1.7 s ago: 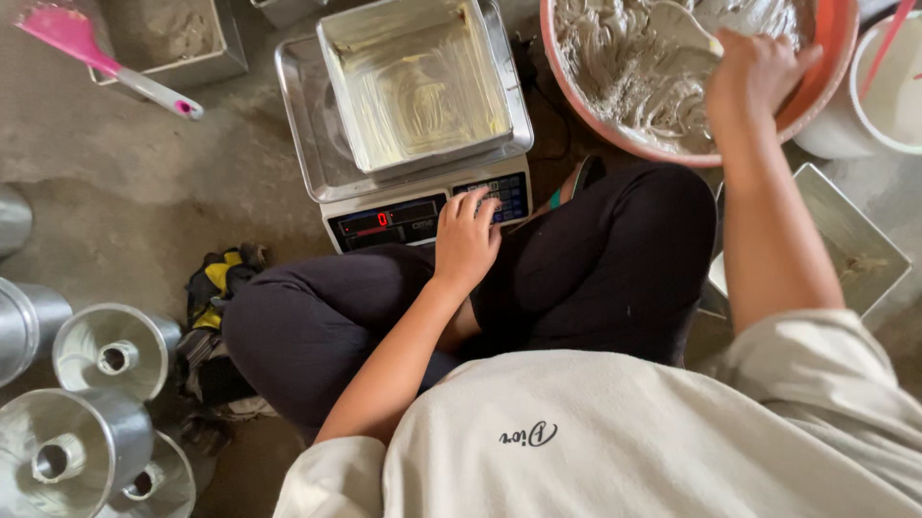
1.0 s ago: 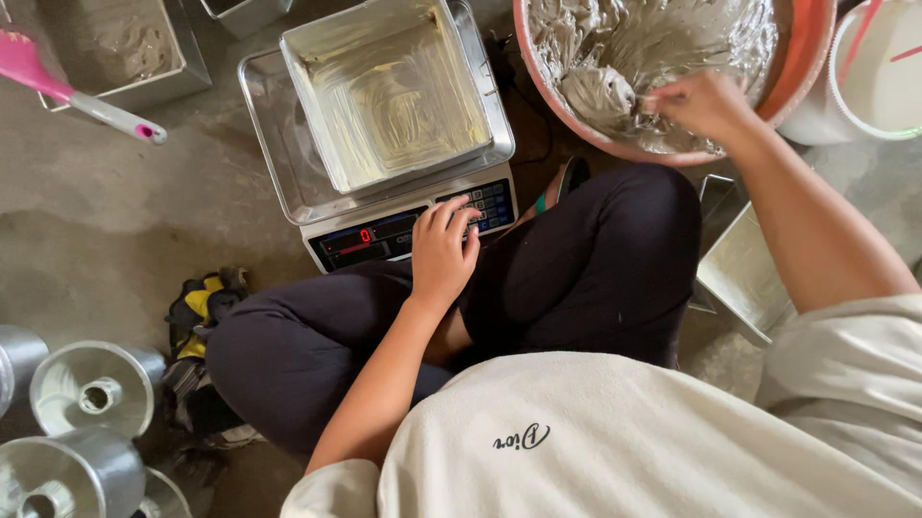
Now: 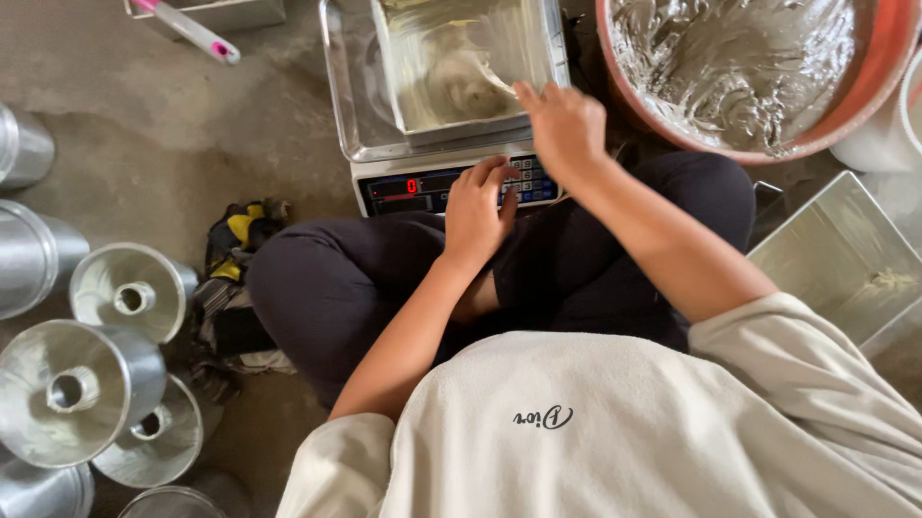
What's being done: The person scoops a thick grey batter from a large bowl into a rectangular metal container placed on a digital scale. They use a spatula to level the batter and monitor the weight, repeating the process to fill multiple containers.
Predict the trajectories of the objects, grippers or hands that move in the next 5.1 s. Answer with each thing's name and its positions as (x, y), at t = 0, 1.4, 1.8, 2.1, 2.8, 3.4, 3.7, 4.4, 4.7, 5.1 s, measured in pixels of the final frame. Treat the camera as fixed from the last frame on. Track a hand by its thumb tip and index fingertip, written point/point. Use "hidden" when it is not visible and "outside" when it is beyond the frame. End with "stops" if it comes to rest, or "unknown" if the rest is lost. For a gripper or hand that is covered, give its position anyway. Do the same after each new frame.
white spatula: (490, 78) (684, 89) (686, 11) (483, 66) (810, 62) (714, 120) (682, 69) (484, 40) (662, 26) (770, 123)
left hand: (511, 190)/(514, 173) (640, 143)/(642, 130) (573, 136)/(572, 123) (496, 141)/(490, 128) (590, 136)/(590, 123) (651, 138)/(651, 126) (628, 136)/(629, 123) (472, 137)/(466, 123) (537, 133)/(536, 119) (627, 131)/(629, 119)
right hand: (542, 101)/(521, 79) (709, 103)/(705, 102) (684, 14)/(673, 0) (538, 84)/(524, 50) (806, 84)/(794, 79) (747, 128)/(748, 121) (708, 89)/(703, 84) (514, 66)/(518, 40) (674, 26)/(668, 9) (819, 151)/(797, 132)

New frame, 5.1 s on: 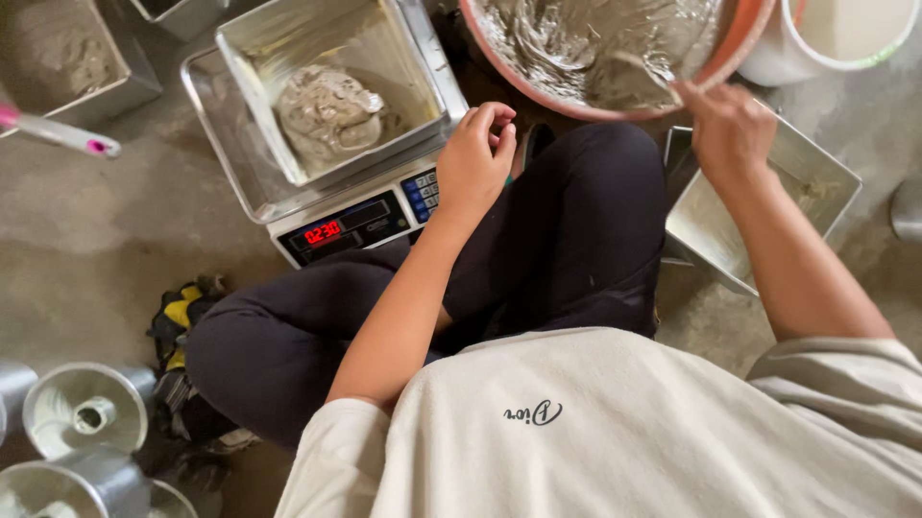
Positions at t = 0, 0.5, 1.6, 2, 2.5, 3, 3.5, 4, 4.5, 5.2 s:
white spatula: (655, 81) (608, 88) (413, 25) (670, 91) (662, 60) (589, 89) (476, 35) (318, 76) (665, 10) (581, 70)
left hand: (511, 128)/(510, 116) (512, 132)/(511, 121) (386, 168)/(379, 158) (518, 132)/(516, 121) (519, 135)/(517, 124) (501, 139)/(497, 128) (426, 182)/(420, 167) (373, 201)/(365, 192) (420, 196)/(413, 186) (491, 160)/(487, 150)
right hand: (706, 98)/(682, 85) (646, 94)/(642, 84) (425, 30)/(417, 16) (710, 92)/(696, 92) (697, 50)/(693, 50) (618, 93)/(620, 91) (488, 63)/(484, 20) (358, 103)/(348, 98) (684, 52)/(681, 54) (633, 64)/(611, 63)

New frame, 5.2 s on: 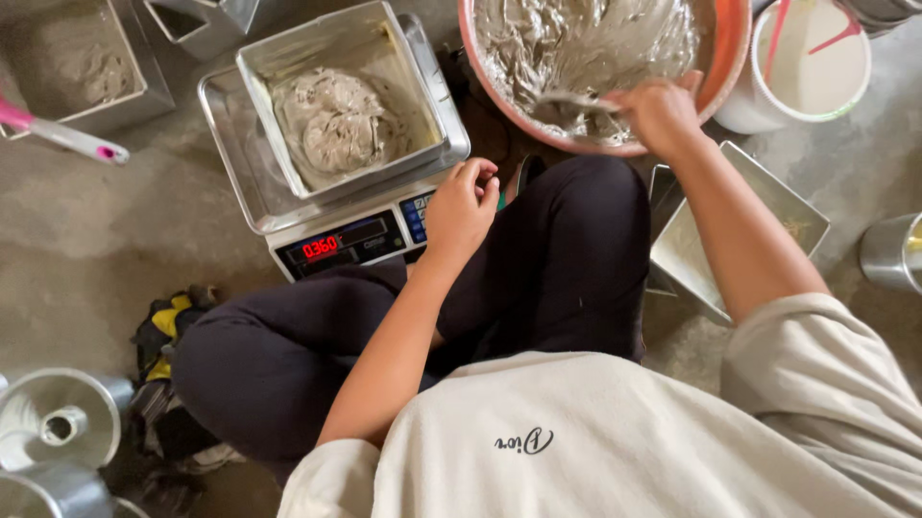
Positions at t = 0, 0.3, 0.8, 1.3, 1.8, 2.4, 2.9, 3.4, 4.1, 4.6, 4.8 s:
white spatula: (583, 105) (629, 81) (546, 64) (395, 95) (383, 64) (405, 77) (407, 82) (388, 138) (713, 89) (671, 124) (675, 121)
left hand: (496, 182)/(493, 172) (513, 170)/(512, 161) (534, 150)/(529, 140) (421, 209)/(416, 198) (410, 232)/(405, 224) (421, 227)/(414, 216) (430, 201)/(426, 190) (411, 214)/(406, 206) (594, 142)/(594, 132) (611, 153)/(612, 144) (608, 153)/(611, 143)
right hand: (632, 104)/(611, 101) (666, 75)/(664, 89) (574, 86)/(568, 85) (441, 114)/(434, 87) (391, 71)/(364, 67) (434, 107)/(432, 84) (456, 95)/(443, 75) (426, 132)/(431, 140) (718, 108)/(720, 82) (709, 172)/(689, 141) (710, 168)/(693, 141)

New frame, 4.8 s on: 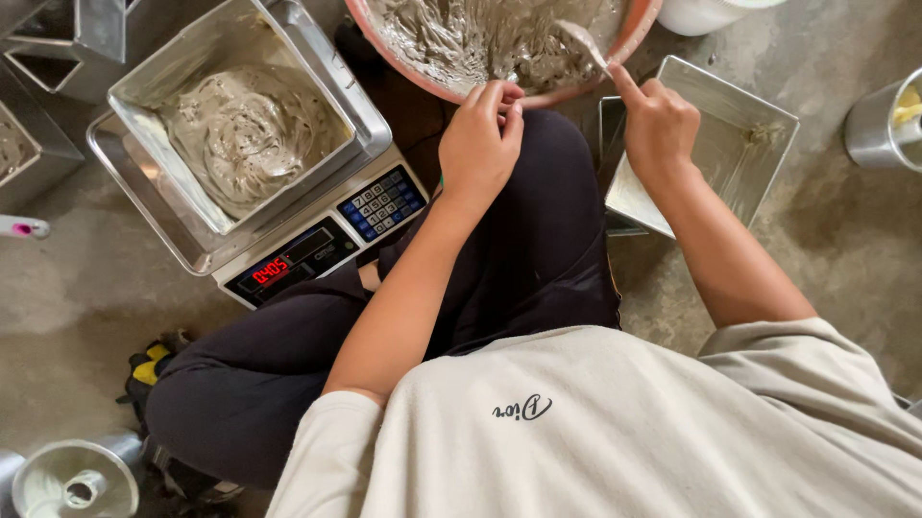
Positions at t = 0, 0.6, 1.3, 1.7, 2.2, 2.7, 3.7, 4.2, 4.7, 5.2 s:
white spatula: (592, 50) (453, 28) (272, 180) (265, 159) (211, 90) (198, 104) (273, 138) (268, 86) (273, 55) (288, 79)
left hand: (519, 107)/(519, 95) (417, 129)/(409, 115) (209, 246)/(204, 238) (199, 256)/(196, 247) (192, 255)/(187, 245) (201, 251)/(197, 242) (209, 242)/(202, 234) stops
right hand: (640, 93)/(615, 67) (485, 58)/(490, 24) (289, 173)/(285, 167) (279, 157)/(263, 148) (243, 86)/(245, 78) (218, 101)/(212, 85) (304, 125)/(304, 120) (295, 75)/(301, 66) (293, 53)/(290, 36) (320, 76)/(308, 65)

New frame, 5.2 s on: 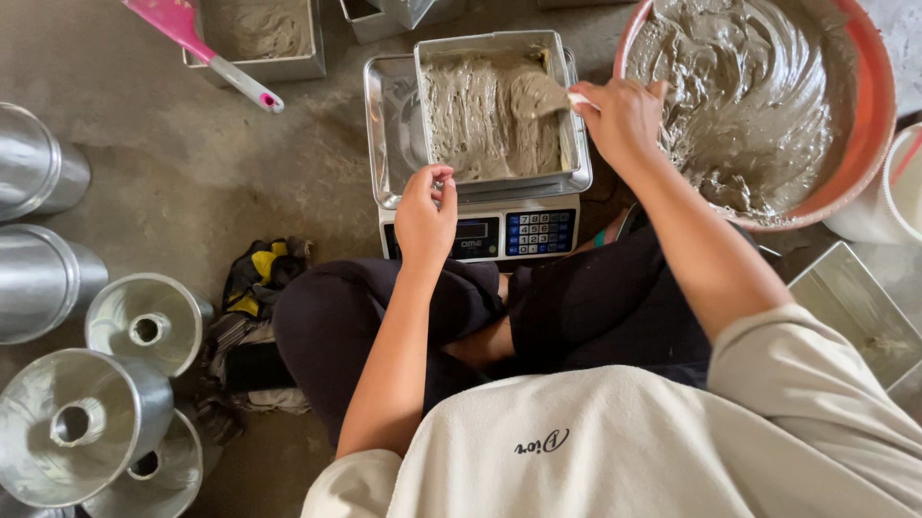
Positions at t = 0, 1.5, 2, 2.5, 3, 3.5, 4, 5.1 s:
white spatula: (553, 96) (540, 102) (543, 146) (491, 140) (474, 79) (494, 101) (519, 138) (548, 149)
left hand: (450, 181)/(448, 172) (446, 182)/(443, 172) (429, 181)/(428, 174) (426, 182)/(426, 174) (431, 183)/(429, 175) (437, 181)/(436, 174) (443, 181)/(441, 174) (435, 181)/(434, 174)
right hand: (580, 106)/(574, 94) (561, 116)/(559, 103) (578, 142)/(567, 135) (520, 142)/(510, 138) (493, 87)/(491, 78) (521, 103)/(512, 93) (547, 131)/(538, 128) (578, 141)/(567, 138)

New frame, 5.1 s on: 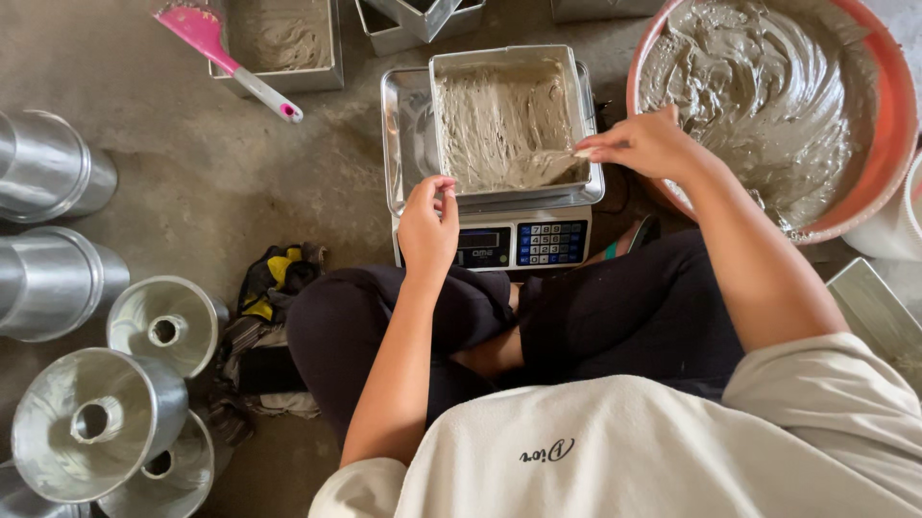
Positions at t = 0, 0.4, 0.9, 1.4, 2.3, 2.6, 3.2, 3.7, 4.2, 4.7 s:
white spatula: (562, 160) (555, 103) (559, 87) (563, 96) (560, 101) (572, 162) (572, 90) (511, 101) (538, 107) (547, 87)
left hand: (450, 189)/(449, 183) (450, 190)/(449, 183) (451, 188)/(449, 181) (453, 188)/(452, 180) (489, 181)/(487, 173) (483, 181)/(481, 174) (434, 197)/(434, 188) (427, 194)/(427, 186) (438, 190)/(438, 182) (435, 191)/(436, 183)
right hand: (592, 152)/(581, 149) (581, 106)/(575, 99) (582, 96)/(577, 86) (590, 104)/(585, 92) (577, 107)/(579, 100) (594, 172)/(595, 161) (598, 95)/(601, 89) (529, 113)/(531, 121) (552, 116)/(552, 106) (563, 99)/(563, 92)

